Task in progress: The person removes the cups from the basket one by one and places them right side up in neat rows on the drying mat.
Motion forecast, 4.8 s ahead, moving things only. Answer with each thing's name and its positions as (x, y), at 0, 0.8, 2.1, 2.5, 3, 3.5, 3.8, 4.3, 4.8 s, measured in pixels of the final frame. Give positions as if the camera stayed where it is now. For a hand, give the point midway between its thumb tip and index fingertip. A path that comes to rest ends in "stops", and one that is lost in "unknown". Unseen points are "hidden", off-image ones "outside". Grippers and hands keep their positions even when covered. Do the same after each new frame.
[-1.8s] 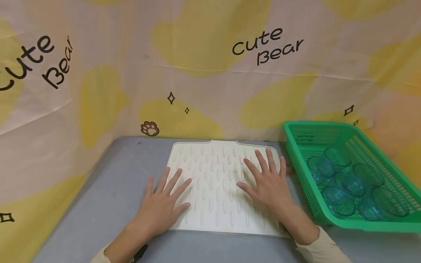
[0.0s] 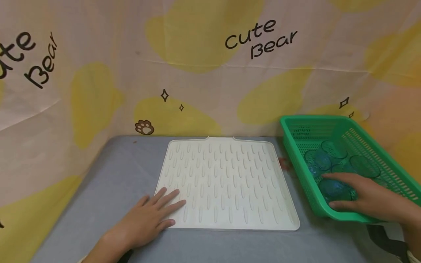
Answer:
clear blue cup: (335, 191) (336, 190) (336, 181) (337, 180) (338, 180) (340, 172) (337, 169) (297, 163) (263, 166)
right hand: (323, 192) (326, 193) (331, 177) (330, 178) (330, 179) (334, 167) (329, 164) (291, 162) (256, 164)

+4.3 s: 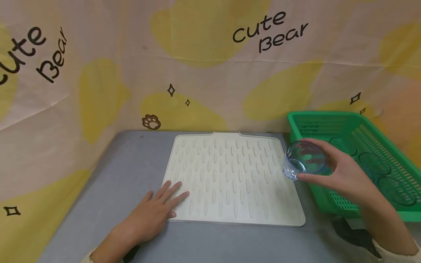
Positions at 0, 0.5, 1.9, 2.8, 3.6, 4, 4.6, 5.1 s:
clear blue cup: (304, 160) (269, 163) (215, 153) (209, 149) stops
right hand: (298, 159) (262, 160) (209, 150) (204, 146) (218, 147) (243, 157) (287, 163) (339, 159)

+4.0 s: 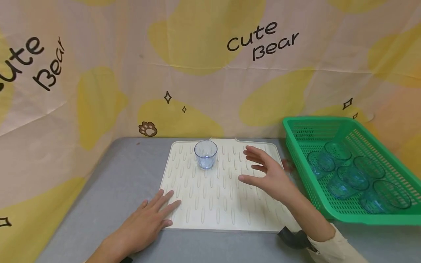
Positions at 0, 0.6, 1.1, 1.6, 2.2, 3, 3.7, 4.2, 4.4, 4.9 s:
clear blue cup: (348, 183) (348, 183) (348, 183) (348, 183) (348, 183) (350, 183) (352, 175) stops
right hand: (239, 162) (283, 167) (334, 162) (364, 169) (352, 178) (353, 182) (350, 171) stops

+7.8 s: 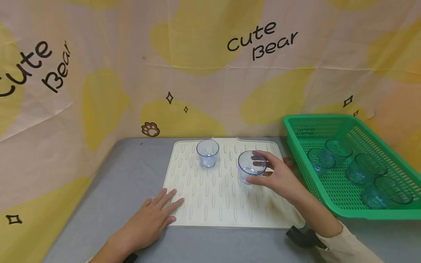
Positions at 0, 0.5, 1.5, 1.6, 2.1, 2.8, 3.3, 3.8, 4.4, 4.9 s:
clear blue cup: (252, 167) (245, 162) (233, 155) stops
right hand: (247, 166) (240, 160) (231, 152) (230, 151) (230, 151) (230, 151) (230, 151) (239, 152) (271, 163) (318, 164)

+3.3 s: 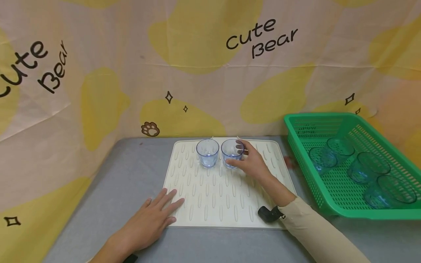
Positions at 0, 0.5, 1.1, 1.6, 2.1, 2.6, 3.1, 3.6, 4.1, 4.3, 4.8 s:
clear blue cup: (323, 159) (323, 159) (323, 159) (323, 160) (326, 163) (332, 167) (330, 170) (331, 175) (332, 176) (332, 174) (333, 168)
right hand: (230, 150) (239, 151) (272, 163) (320, 163) (325, 166) (328, 165) (326, 169) (329, 174) (326, 175) (329, 173) (329, 164)

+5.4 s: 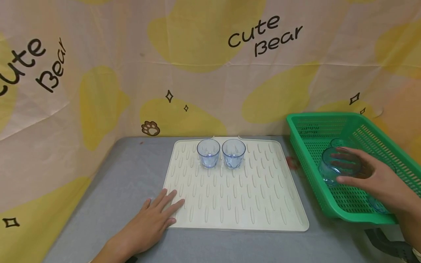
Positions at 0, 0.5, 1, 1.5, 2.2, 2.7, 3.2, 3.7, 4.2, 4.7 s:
clear blue cup: (339, 166) (339, 165) (341, 165) (343, 163) (323, 169) (306, 173) (286, 176) (271, 169) (263, 160) (261, 154)
right hand: (335, 164) (334, 165) (334, 166) (335, 166) (319, 169) (301, 172) (280, 173) (267, 164) (260, 156) (257, 149)

